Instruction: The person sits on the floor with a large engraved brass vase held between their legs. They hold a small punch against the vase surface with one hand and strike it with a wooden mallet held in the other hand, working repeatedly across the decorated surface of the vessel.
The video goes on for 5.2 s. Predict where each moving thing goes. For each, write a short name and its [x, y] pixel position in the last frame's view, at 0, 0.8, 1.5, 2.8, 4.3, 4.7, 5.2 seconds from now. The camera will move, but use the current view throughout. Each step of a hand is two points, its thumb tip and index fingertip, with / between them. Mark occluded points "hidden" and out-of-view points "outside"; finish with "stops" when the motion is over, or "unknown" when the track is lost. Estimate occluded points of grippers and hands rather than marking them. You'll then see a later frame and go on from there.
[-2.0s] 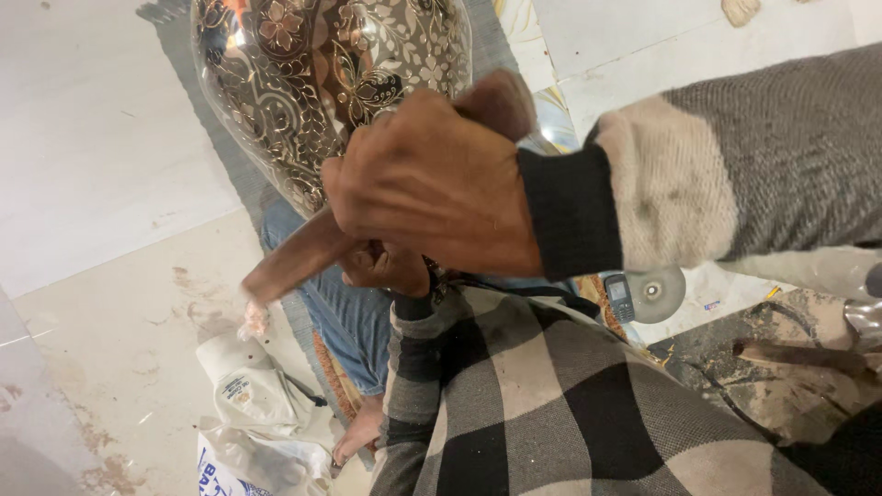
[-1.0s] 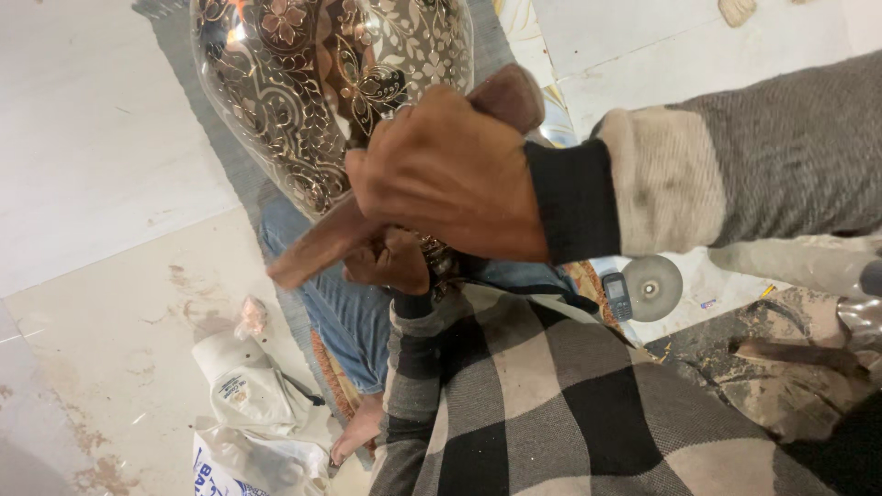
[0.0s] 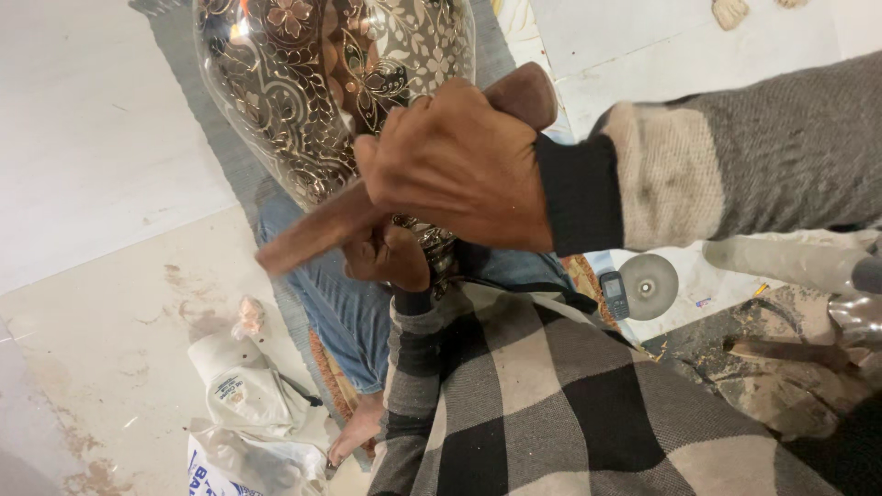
wooden mallet stick: [407, 174] [356, 189] [308, 190] [388, 170] [365, 164] [332, 175] [371, 158]
left hand: [378, 218]/[371, 200] [374, 213]/[354, 192] [370, 198]/[325, 190] [376, 207]/[359, 191] [372, 189]/[346, 176] [372, 192]/[345, 180] [367, 180]/[331, 166]
right hand: [390, 135]/[435, 141] [387, 203]/[395, 149] [386, 210]/[360, 151] [376, 160]/[418, 148] [403, 149]/[393, 121] [390, 165]/[379, 131] [448, 158]/[410, 111]

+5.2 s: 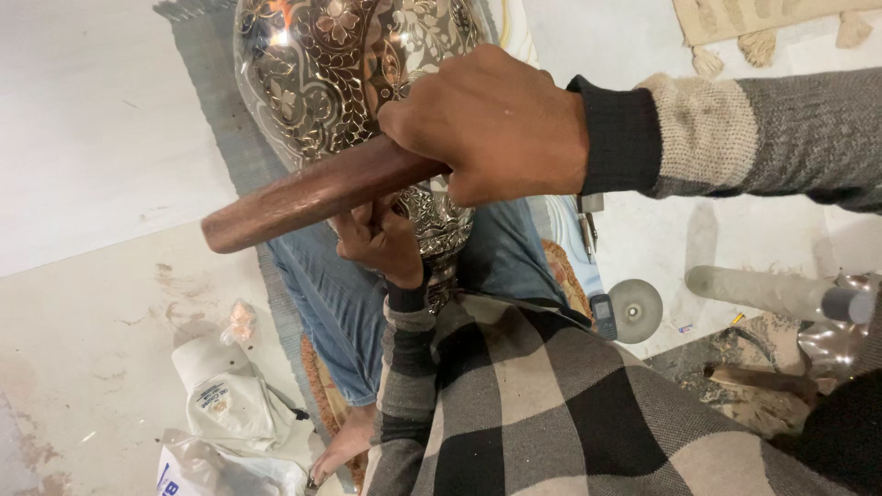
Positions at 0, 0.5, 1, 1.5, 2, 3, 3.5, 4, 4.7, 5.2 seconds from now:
wooden mallet stick: [386, 165] [346, 186] [394, 165] [349, 184] [400, 165] [371, 140] [396, 139] [374, 85] [415, 142] [371, 149]
small dark metal punch: hidden hidden hidden hidden hidden [377, 179] [383, 169] [389, 159] hidden hidden
left hand: [371, 192]/[338, 175] [378, 202]/[350, 183] [378, 200]/[367, 185] [379, 201]/[365, 183] [379, 209]/[368, 189] [384, 176]/[376, 160] [388, 182]/[374, 157] [384, 169]/[374, 140] [383, 175]/[362, 148] [380, 178]/[370, 154]
right hand: [459, 171]/[427, 124] [407, 199]/[405, 147] [401, 150]/[428, 138] [403, 178]/[397, 142] [417, 137]/[438, 131] [465, 132]/[424, 92] [456, 132]/[432, 105] [480, 183]/[433, 105] [501, 129]/[451, 96] [471, 137]/[441, 112]

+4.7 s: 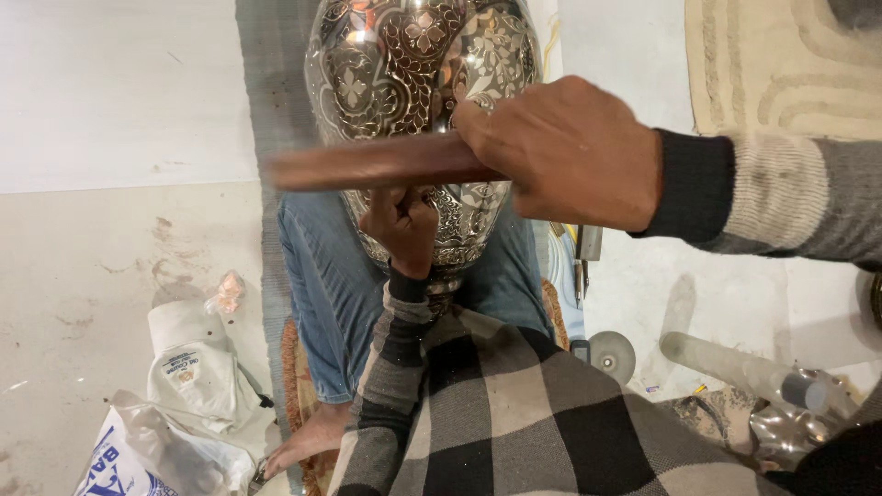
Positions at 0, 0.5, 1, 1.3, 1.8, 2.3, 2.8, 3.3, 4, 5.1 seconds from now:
wooden mallet stick: [448, 157] [407, 154] [435, 159] [403, 152] [448, 157] [423, 126] [436, 134] [425, 84] [416, 130] [459, 137]
small dark metal punch: hidden hidden hidden hidden hidden [406, 163] [412, 169] [407, 141] hidden hidden
left hand: [403, 181]/[391, 152] [399, 184]/[397, 159] [403, 186]/[395, 156] [403, 188]/[394, 155] [404, 191]/[399, 155] [405, 170]/[405, 149] [406, 175]/[405, 149] [414, 149]/[410, 129] [405, 173]/[403, 145] [407, 179]/[403, 148]
right hand: [530, 163]/[491, 123] [501, 164]/[481, 135] [517, 159]/[496, 141] [501, 168]/[470, 115] [534, 153]/[503, 127] [515, 160]/[479, 87] [508, 158]/[460, 82] [500, 178]/[492, 133] [534, 165]/[507, 112] [539, 159]/[498, 98]

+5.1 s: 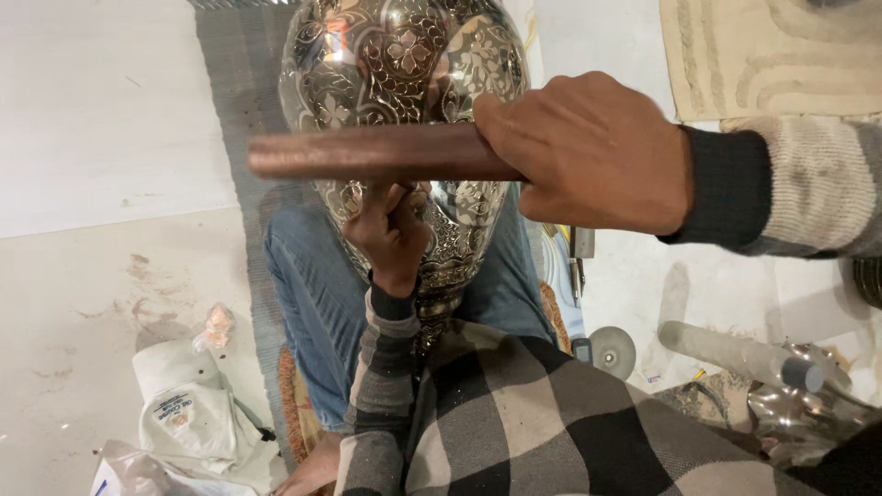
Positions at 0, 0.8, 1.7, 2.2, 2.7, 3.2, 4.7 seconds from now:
wooden mallet stick: [448, 152] [447, 137] [454, 131] [411, 113] [424, 143] [372, 149] [394, 121]
small dark metal punch: hidden [405, 178] [406, 174] [388, 172] hidden hidden [382, 175]
left hand: [395, 194]/[388, 163] [397, 188]/[396, 159] [397, 180]/[398, 152] [387, 182]/[385, 157] [385, 190]/[370, 165] [389, 186]/[381, 161] [394, 187]/[386, 160]
right hand: [532, 168]/[486, 110] [547, 171]/[510, 96] [539, 155]/[505, 99] [537, 141]/[513, 96] [529, 156]/[479, 90] [504, 162]/[456, 99] [508, 142]/[469, 83]

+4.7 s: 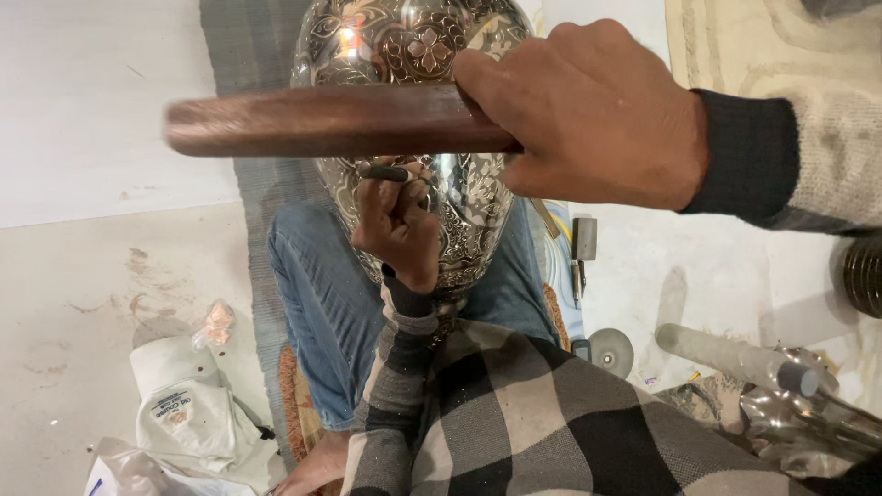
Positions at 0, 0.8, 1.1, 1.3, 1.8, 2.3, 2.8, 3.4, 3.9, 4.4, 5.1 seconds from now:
wooden mallet stick: [407, 120] [400, 123] [619, 123] [573, 245] [569, 207] [540, 208] [408, 234] [451, 259] [400, 291] [431, 264] [396, 272]
small dark metal punch: [389, 174] [355, 189] [278, 231] [257, 296] [399, 183] [405, 223] hidden hidden hidden hidden hidden
left hand: [400, 186]/[394, 159] [380, 177]/[354, 166] [295, 231]/[274, 217] [283, 285]/[258, 277] [410, 202]/[398, 167] [417, 225]/[404, 207] [418, 257]/[411, 237] [437, 256]/[409, 248] [440, 258]/[416, 246] [427, 261]/[415, 250] [419, 268]/[407, 247]
right hand: [521, 144]/[484, 83] [522, 147]/[495, 97] [548, 202]/[564, 196] [540, 284]/[548, 277] [524, 269]/[534, 263] [516, 286]/[525, 273] [529, 270]/[501, 230] [492, 246]/[495, 222] [449, 263]/[469, 235] [466, 250]/[476, 230] [475, 244]/[467, 226]

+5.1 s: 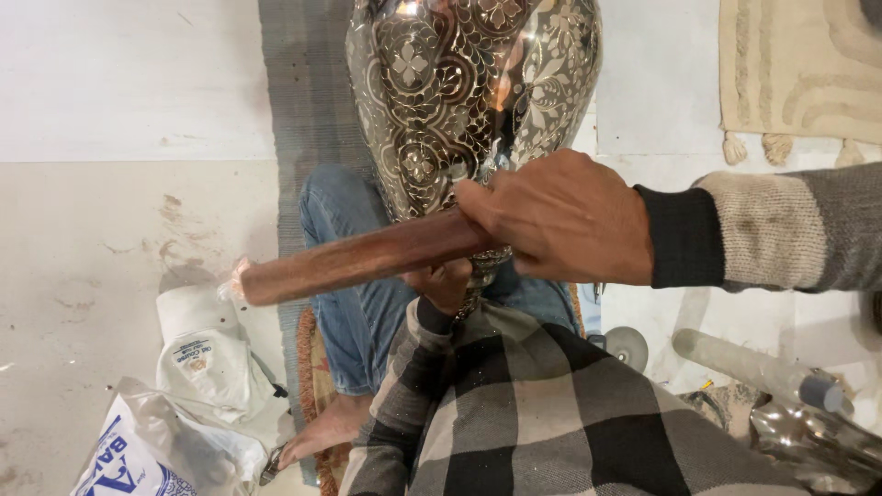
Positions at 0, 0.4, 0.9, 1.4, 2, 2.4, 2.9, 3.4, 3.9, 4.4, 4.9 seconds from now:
wooden mallet stick: [425, 241] [417, 239] [464, 215] [464, 212] [414, 208] [404, 171] [434, 194] [396, 181] [432, 199] [470, 210] [427, 210]
left hand: [442, 245]/[432, 223] [440, 239]/[429, 218] [437, 234]/[428, 218] [433, 235]/[437, 230] [440, 224]/[433, 210] [440, 218]/[416, 201] [442, 228]/[428, 200] [445, 212]/[418, 187] [435, 222]/[422, 208] [437, 225]/[408, 207] [437, 228]/[438, 223]
right hand: [506, 220]/[500, 202] [506, 218]/[496, 193] [510, 209]/[517, 191] [520, 209]/[501, 181] [504, 201]/[485, 171] [538, 213]/[512, 172] [546, 207]/[514, 170] [512, 202]/[484, 160] [554, 217]/[511, 179] [526, 213]/[503, 188] [523, 209]/[510, 184]

